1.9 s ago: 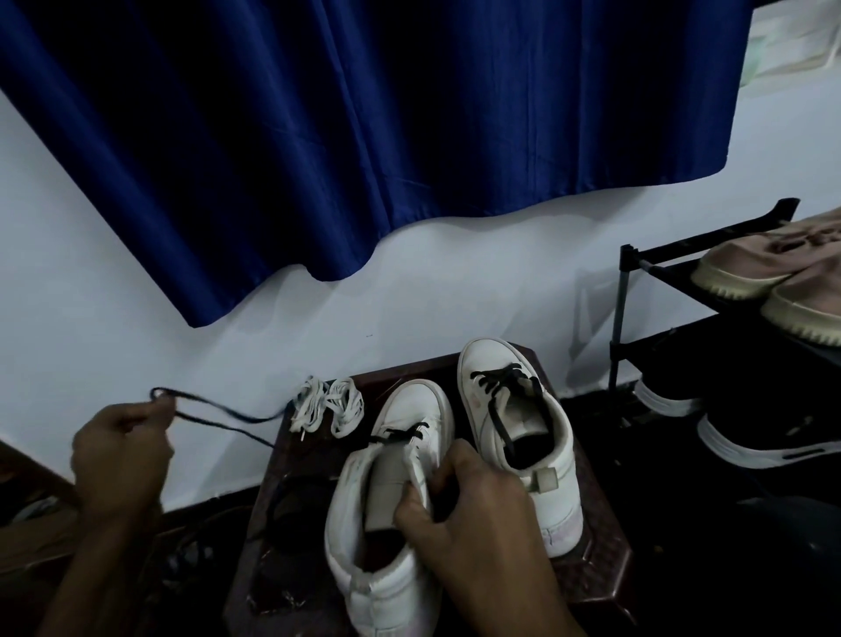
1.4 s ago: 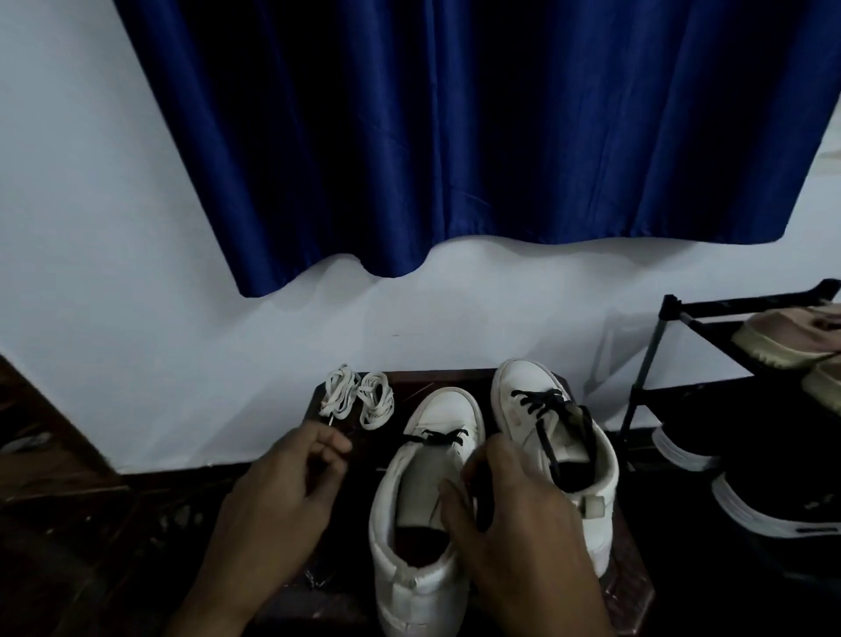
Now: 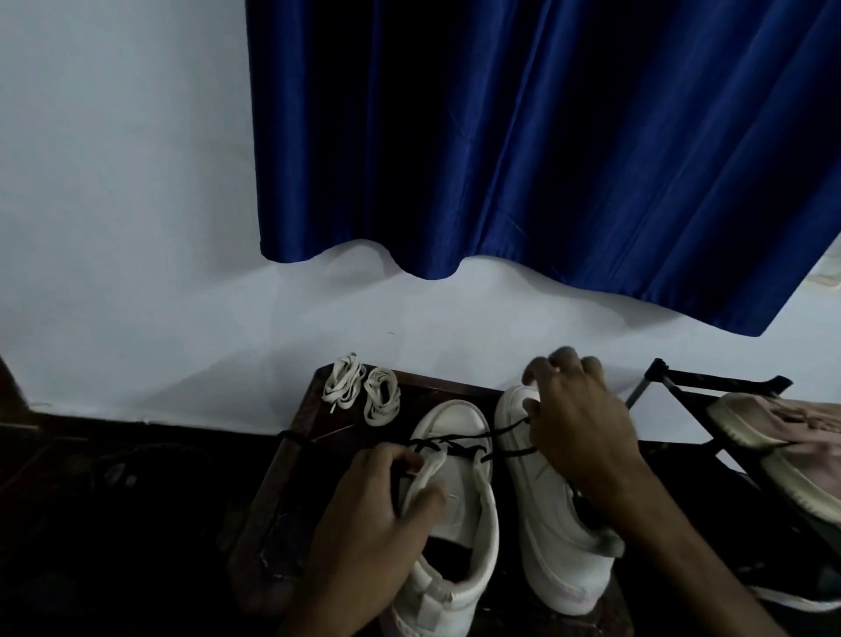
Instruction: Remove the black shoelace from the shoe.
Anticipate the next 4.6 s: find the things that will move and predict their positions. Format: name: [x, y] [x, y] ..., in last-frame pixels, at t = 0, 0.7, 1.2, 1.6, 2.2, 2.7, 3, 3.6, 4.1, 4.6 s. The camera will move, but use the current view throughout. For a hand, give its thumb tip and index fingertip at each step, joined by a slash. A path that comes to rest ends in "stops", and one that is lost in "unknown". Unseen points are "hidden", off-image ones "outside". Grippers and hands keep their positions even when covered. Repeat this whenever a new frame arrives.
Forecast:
white sneaker: [449, 519] [466, 521] [468, 510] [464, 512] [472, 516] [470, 514] [472, 515] [472, 519] [475, 519] [468, 513]
black shoelace: [480, 443] [437, 443] [443, 448] [444, 442] [436, 447] [477, 448] [438, 446] [463, 452] [457, 448] [433, 443]
left hand: [454, 485]/[434, 462] [461, 499]/[440, 477] [466, 518]/[451, 484] [500, 528]/[477, 459] [491, 537]/[479, 516] [491, 538]/[477, 522] [493, 534]/[482, 513] [484, 533]/[476, 517] [477, 529]/[483, 503] [450, 499]/[445, 469]
right hand: [525, 394]/[524, 377] [453, 463]/[451, 462] [473, 440]/[475, 460] [471, 468]/[450, 468] [448, 450]/[447, 449] [519, 431]/[513, 420] [462, 448]/[444, 447] [505, 474]/[507, 471] [476, 459]/[476, 464] [462, 452]/[444, 445]

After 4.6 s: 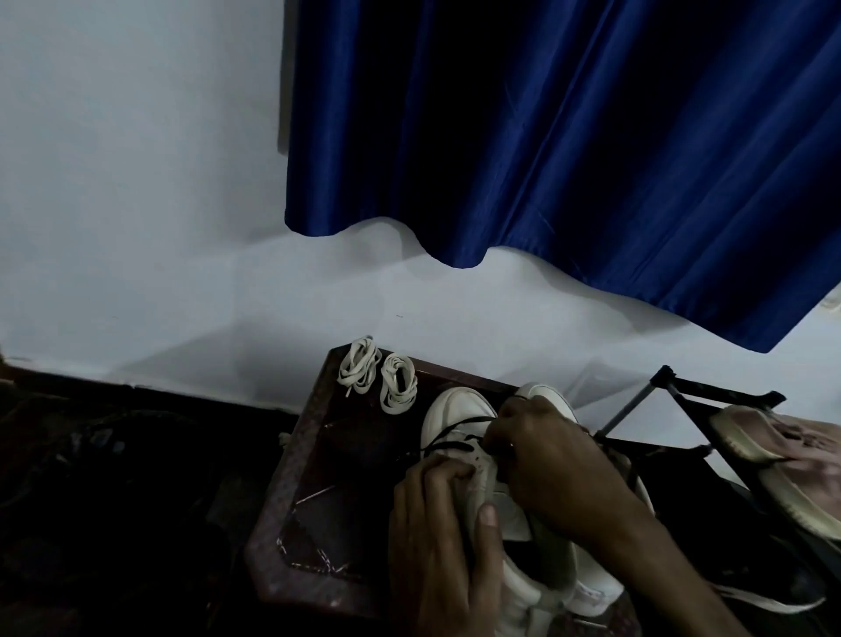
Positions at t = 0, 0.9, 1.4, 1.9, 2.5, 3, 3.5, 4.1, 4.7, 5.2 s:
white sneaker: [499, 510] [506, 502] [503, 513] [503, 513] [503, 513] [503, 513] [500, 505] [482, 503] [485, 501] [487, 498]
black shoelace: [463, 436] [523, 435] [503, 315] [490, 438] [529, 442] [502, 428] [494, 417] [498, 415] [519, 431] [463, 409]
left hand: [492, 498]/[480, 465] [499, 505]/[490, 465] [541, 314]/[544, 313] [353, 428]/[344, 460] [531, 449]/[526, 443] [489, 407]/[490, 413] [500, 424]/[509, 428] [494, 379]/[484, 396] [515, 427]/[513, 418] [406, 359]/[415, 372]
right hand: [495, 448]/[473, 438] [574, 396]/[572, 405] [437, 143]/[418, 170] [559, 422]/[548, 423] [558, 424]/[541, 421] [551, 429]/[519, 403] [531, 438]/[500, 411] [513, 425]/[497, 409] [513, 430]/[503, 411] [533, 407]/[498, 404]

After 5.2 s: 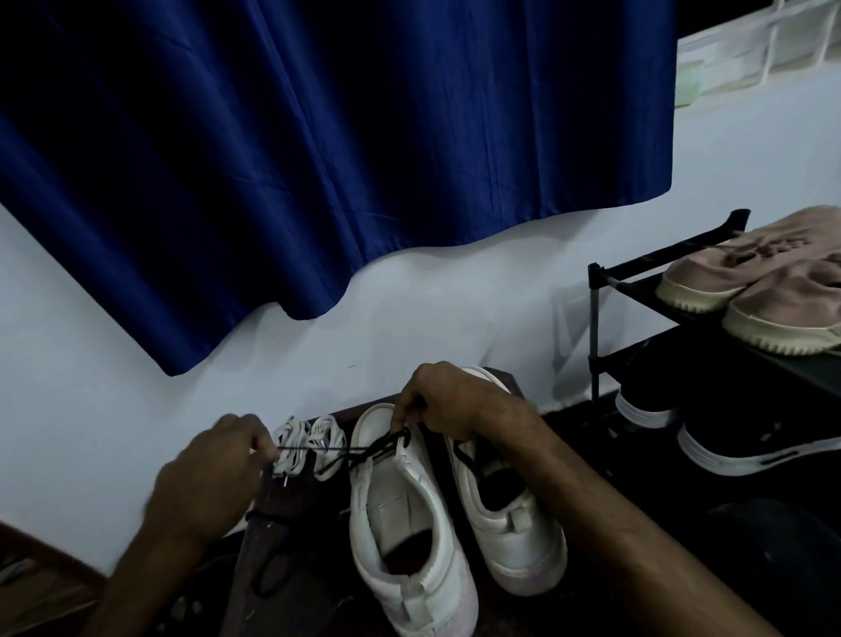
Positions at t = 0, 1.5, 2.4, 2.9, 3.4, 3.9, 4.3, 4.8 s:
black shoelace: [352, 449] [401, 442] [350, 457] [385, 432] [379, 430] [393, 427] [379, 428] [382, 439]
left hand: [268, 441]/[273, 451] [385, 435]/[388, 438] [315, 489]/[309, 477] [373, 444]/[380, 436] [373, 425]/[362, 422] [402, 431]/[395, 423] [366, 411]/[358, 417] [399, 443]/[395, 427]
right hand: [422, 406]/[389, 423] [421, 402]/[389, 420] [350, 373]/[376, 409] [377, 372]/[396, 396] [408, 418]/[381, 423] [424, 405]/[385, 420] [421, 409]/[390, 420] [429, 403]/[393, 420]

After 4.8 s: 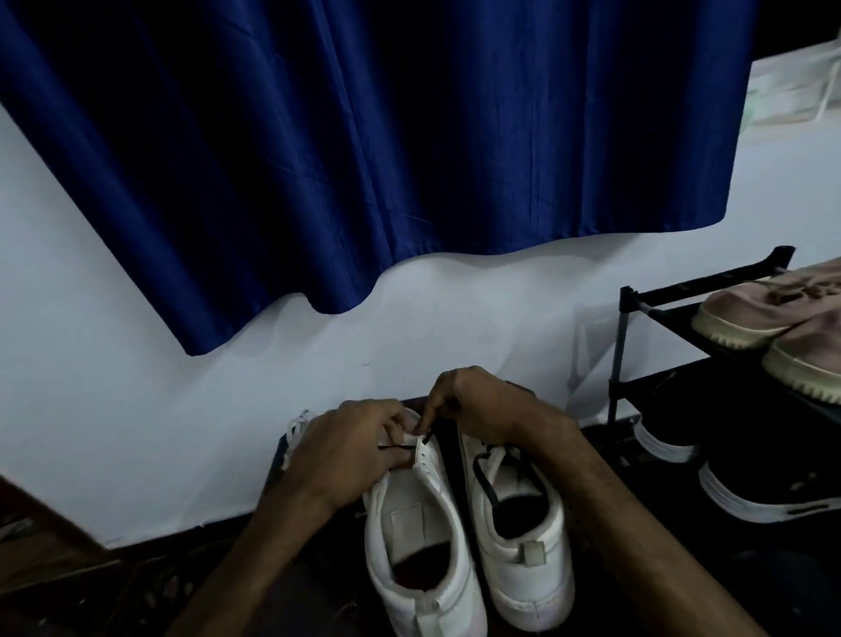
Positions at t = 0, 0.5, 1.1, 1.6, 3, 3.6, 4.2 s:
white sneaker: [420, 529] [416, 528] [413, 528] [419, 534] [405, 545] [384, 550] [392, 541]
black shoelace: [401, 445] [369, 440] [367, 413] [342, 458] [354, 471] [380, 432] [352, 458]
left hand: [418, 452]/[415, 435] [338, 423]/[336, 422] [330, 379]/[325, 385] [323, 419]/[324, 387] [380, 510]/[356, 465] [367, 530]/[355, 501] [361, 516]/[355, 494]
right hand: [448, 413]/[411, 426] [457, 413]/[402, 430] [453, 415]/[405, 431] [459, 416]/[408, 434] [382, 456]/[371, 455] [427, 360]/[428, 358] [387, 441]/[383, 447]

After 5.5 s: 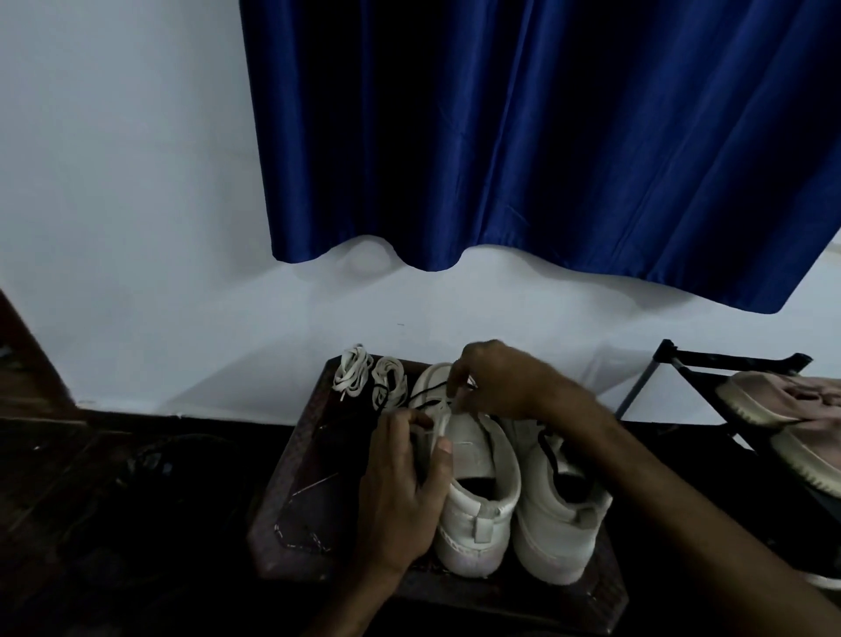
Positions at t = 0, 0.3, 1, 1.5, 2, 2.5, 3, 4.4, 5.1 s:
white sneaker: [469, 470] [465, 469] [456, 464] [449, 462] [453, 467] [456, 474] stops
black shoelace: [431, 394] [449, 390] [433, 391] [461, 369] [445, 388] [451, 349] [419, 395] [338, 435] [332, 429]
left hand: [445, 439]/[432, 424] [452, 438]/[444, 414] [450, 438]/[439, 419] [453, 445]/[441, 426] [437, 436]/[437, 434] [438, 322]/[415, 300] [356, 306]/[373, 332] [314, 463]/[319, 407] [306, 406]/[324, 410]
right hand: [451, 401]/[449, 392] [491, 361]/[490, 363] [456, 392]/[450, 380] [506, 342]/[494, 343] [465, 367]/[452, 368] [440, 301]/[440, 291] [476, 390]/[476, 382] [333, 455]/[365, 418] [342, 428]/[330, 426]

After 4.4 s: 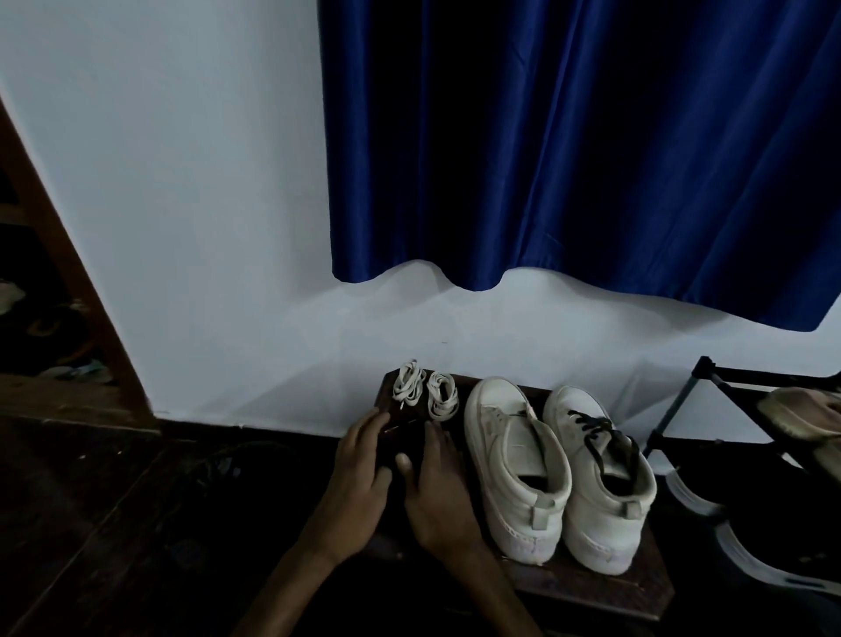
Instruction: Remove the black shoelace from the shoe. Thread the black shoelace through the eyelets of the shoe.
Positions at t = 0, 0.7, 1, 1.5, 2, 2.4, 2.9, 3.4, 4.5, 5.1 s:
white sneaker: [518, 469] [518, 469] [518, 469] [518, 469] [518, 469] [518, 469] [496, 441] [512, 458] stops
black shoelace: [405, 437] [399, 432] [391, 426] [403, 456] hidden hidden hidden hidden hidden hidden
white sneaker: [601, 477] [601, 477] [601, 477] [601, 477] [601, 477] [601, 477] [601, 477] [602, 481] [585, 512] [581, 517]
black shoelace: [593, 428] [593, 428] [593, 428] [593, 428] [593, 428] [593, 428] [593, 428] [595, 433] [577, 457] [471, 400]
left hand: [387, 460]/[389, 412] [379, 411]/[391, 416] [369, 403]/[383, 406] [367, 401]/[403, 415] [382, 397]/[401, 418] [413, 411]/[413, 405] [469, 402]/[472, 399] [659, 517]/[624, 476] [618, 438]/[584, 445] [501, 333]/[493, 369]
right hand: [404, 453]/[425, 424] [408, 431]/[397, 430] [405, 417]/[396, 423] [401, 487]/[394, 454] [396, 505]/[400, 439] [486, 457]/[484, 424] [476, 475]/[469, 448] [634, 483]/[620, 482] [643, 498]/[616, 491] [602, 497]/[587, 486]

